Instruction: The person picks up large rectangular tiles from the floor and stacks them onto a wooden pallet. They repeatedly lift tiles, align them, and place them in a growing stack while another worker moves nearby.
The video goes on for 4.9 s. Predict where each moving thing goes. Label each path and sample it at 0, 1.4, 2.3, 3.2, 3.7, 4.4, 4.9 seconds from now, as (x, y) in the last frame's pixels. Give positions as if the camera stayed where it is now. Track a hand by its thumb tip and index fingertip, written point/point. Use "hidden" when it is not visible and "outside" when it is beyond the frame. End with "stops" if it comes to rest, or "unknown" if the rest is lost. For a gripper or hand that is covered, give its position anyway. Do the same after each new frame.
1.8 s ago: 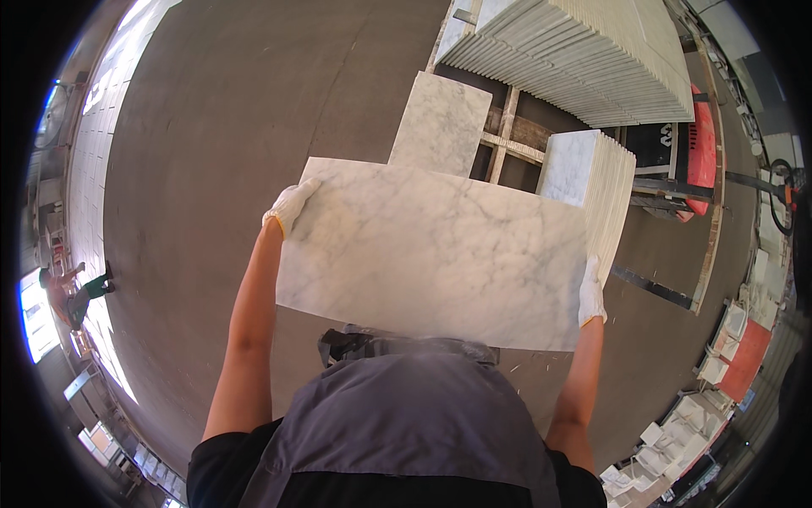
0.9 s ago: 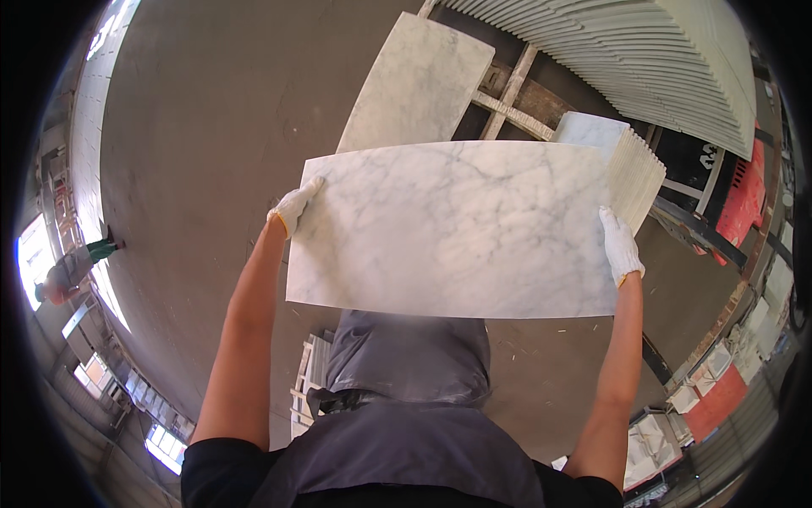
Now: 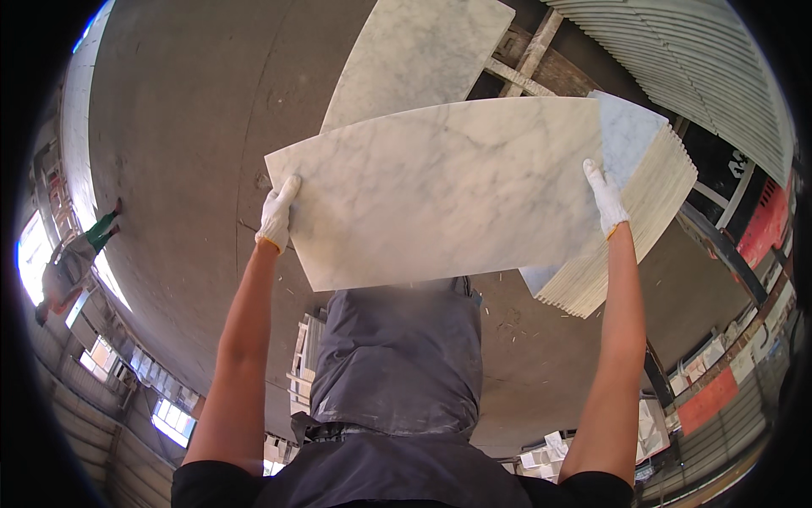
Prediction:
white marble tile with dark veins: (438, 190) (406, 210) (374, 231) (374, 211) (395, 174) (420, 166) (411, 146)
left hand: (296, 178)/(302, 179) (287, 200)/(282, 220) (274, 244)/(280, 259) (267, 224)/(277, 232) (273, 192)/(285, 197) (293, 171)/(302, 179) (295, 150)/(296, 159)
right hand: (587, 161)/(598, 171) (524, 141)/(551, 159) (480, 135)/(508, 149) (480, 148)/(520, 153) (515, 127)/(548, 137) (532, 132)/(558, 145) (514, 120)/(531, 135)

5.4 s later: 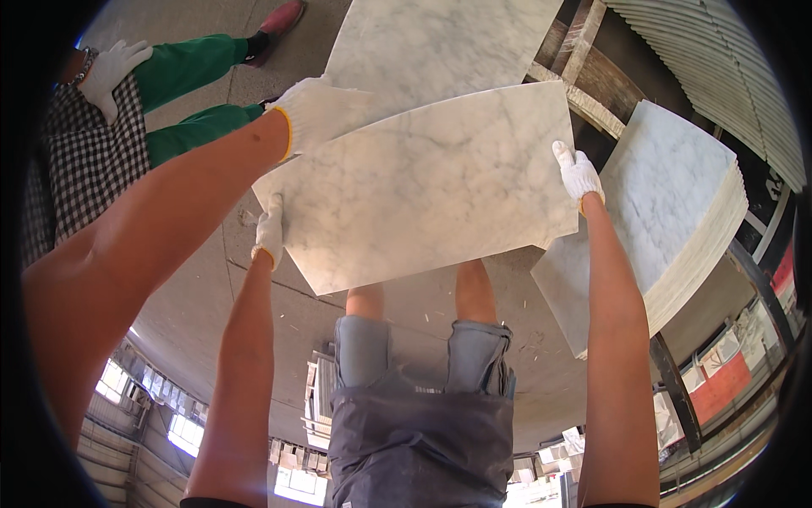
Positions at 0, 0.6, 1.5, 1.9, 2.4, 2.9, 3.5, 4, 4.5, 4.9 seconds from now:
white marble tile with dark veins: (421, 182) (423, 177) (439, 172) (435, 190) (435, 197) (434, 187) (486, 272) (541, 232) (512, 179) (513, 143)
left hand: (277, 195)/(281, 201) (278, 190)/(281, 201) (290, 210)/(262, 205) (301, 205)/(267, 192) (303, 189)/(274, 164) (289, 195)/(279, 179) (299, 325)/(279, 314) (420, 342)/(400, 345) (426, 311)/(412, 312) (424, 302)/(406, 304)
right hand: (554, 142)/(571, 156) (550, 119)/(586, 92) (419, 289)/(426, 284) (449, 272)/(448, 266) (580, 170)/(588, 164) (544, 80)/(564, 97) (652, 136)/(613, 134) (687, 26)/(668, 40) outside (573, 43)/(558, 33)

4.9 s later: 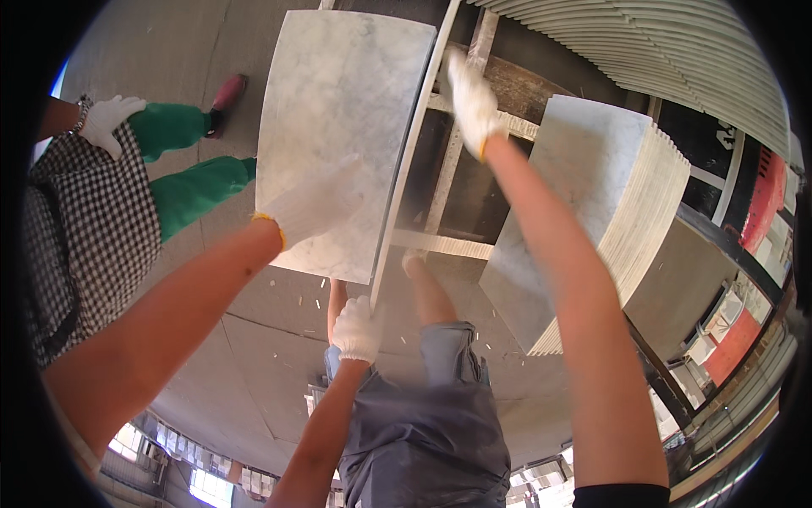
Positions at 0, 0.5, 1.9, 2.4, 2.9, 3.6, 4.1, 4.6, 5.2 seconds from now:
white marble tile with dark veins: (412, 152) (381, 154) (366, 198) (404, 92) (389, 202) stops
white marble tile with gray veins: (571, 203) (571, 203) (571, 203) (571, 203) (571, 203) (571, 203) (571, 203) (571, 203) (529, 232)
left hand: (382, 305)/(368, 310) (352, 304)/(338, 294) (428, 360)/(429, 327) (378, 377)/(395, 354) (389, 430)/(394, 412) (359, 396)/(360, 380) (362, 404)/(352, 373) (381, 398)/(381, 382) (581, 256)/(552, 222)
right hand: (455, 61)/(454, 55) (443, 330)/(442, 318) (528, 351)/(507, 339) (476, 332)/(481, 322) (483, 319)/(487, 309) (488, 329)/(512, 324) (527, 350)/(515, 341) (528, 353)/(508, 345) (493, 359)/(480, 346)

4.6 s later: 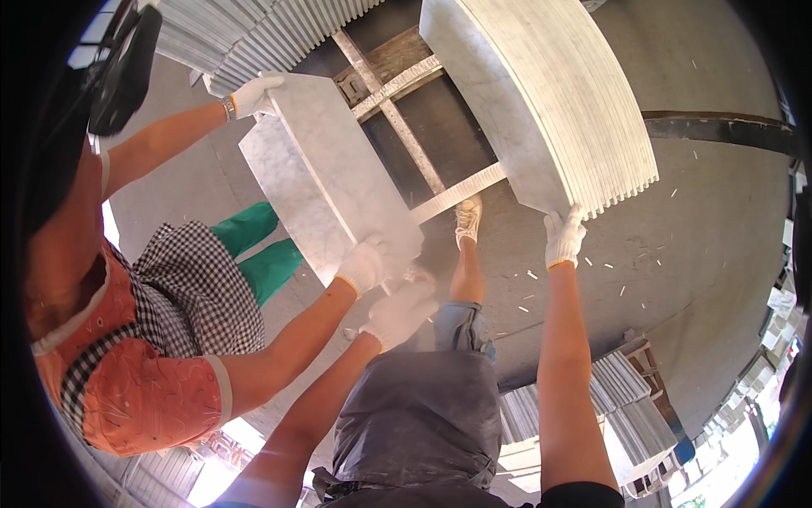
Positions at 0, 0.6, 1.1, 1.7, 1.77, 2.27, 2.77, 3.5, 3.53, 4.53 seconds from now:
white marble tile with gray veins: (495, 108) (469, 117) (451, 136) (455, 121) (455, 120) (458, 137) (492, 172) (426, 353) (420, 350) (387, 418)
left hand: (430, 306)/(430, 296) (487, 83)/(461, 91) (425, 55)/(421, 63) outside outside outside outside (207, 238)/(230, 234) (208, 254)/(229, 250) (297, 479)/(311, 468)
right hand: (579, 205)/(573, 219) (549, 232)/(537, 232) (525, 224)/(512, 226) (533, 234)/(525, 230) (530, 235)/(526, 232) (514, 228)/(521, 226) (540, 270)/(541, 266) (619, 411)/(609, 398) (617, 395)/(606, 384) (377, 346)/(398, 308)

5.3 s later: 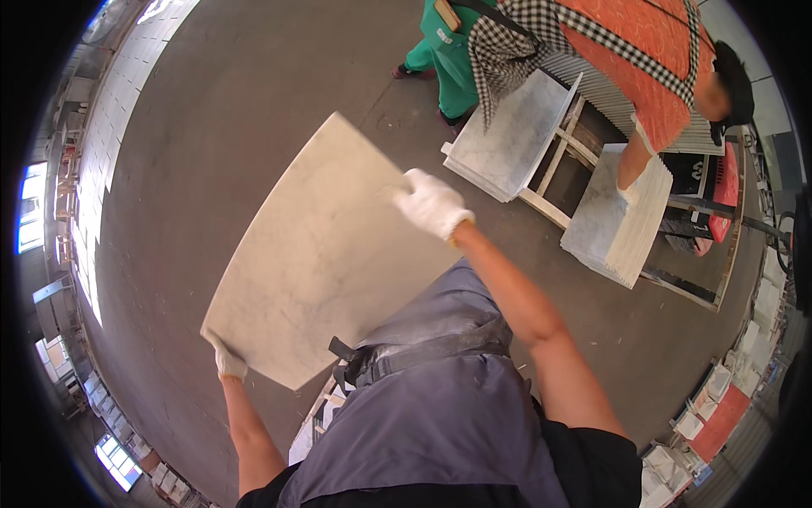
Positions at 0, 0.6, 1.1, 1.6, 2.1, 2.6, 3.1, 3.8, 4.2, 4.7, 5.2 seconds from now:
white marble tile with gray veins: (330, 254) (262, 262) (205, 215) (159, 135) (160, 61) (170, 19) outside outside outside outside outside
left hand: (208, 332)/(231, 322) (231, 389)/(253, 372) (205, 368)/(228, 354) (125, 246)/(149, 256) (113, 149)/(131, 163) (121, 82)/(129, 97) (144, 22)/(147, 34) outside outside outside outside
right hand: (390, 193)/(407, 185) (252, 169)/(270, 160) (180, 119)/(196, 116) (169, 58)/(184, 56) (179, 6)/(191, 5) outside outside outside outside outside outside

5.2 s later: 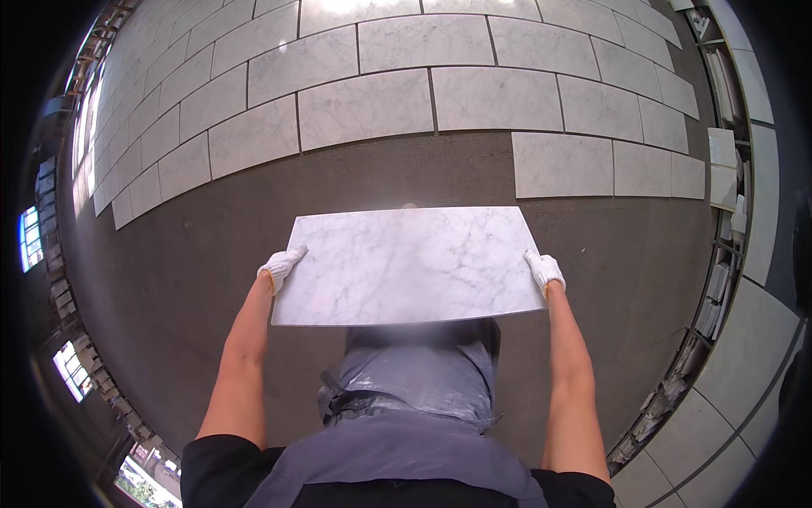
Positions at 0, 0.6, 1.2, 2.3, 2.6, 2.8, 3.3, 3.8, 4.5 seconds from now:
white marble tile with gray veins: (410, 264) (423, 231) (459, 216) (516, 173) (522, 161) (522, 159) (515, 159) (519, 157) (507, 161)
left hand: (306, 249)/(303, 260) (333, 240)/(340, 249) (433, 221)/(428, 223) (506, 150)/(507, 149) (515, 135)/(515, 137) (513, 127)/(513, 131) (507, 126)/(506, 129) (509, 124)/(509, 126) (501, 120)/(500, 124)
right hand: (527, 254)/(535, 261) (496, 195)/(508, 202) (495, 237)/(487, 241) (515, 228)/(500, 223) (515, 215)/(505, 211) (517, 212)/(504, 207) (505, 214)/(497, 212) (515, 208)/(504, 203) (497, 209)/(482, 210)

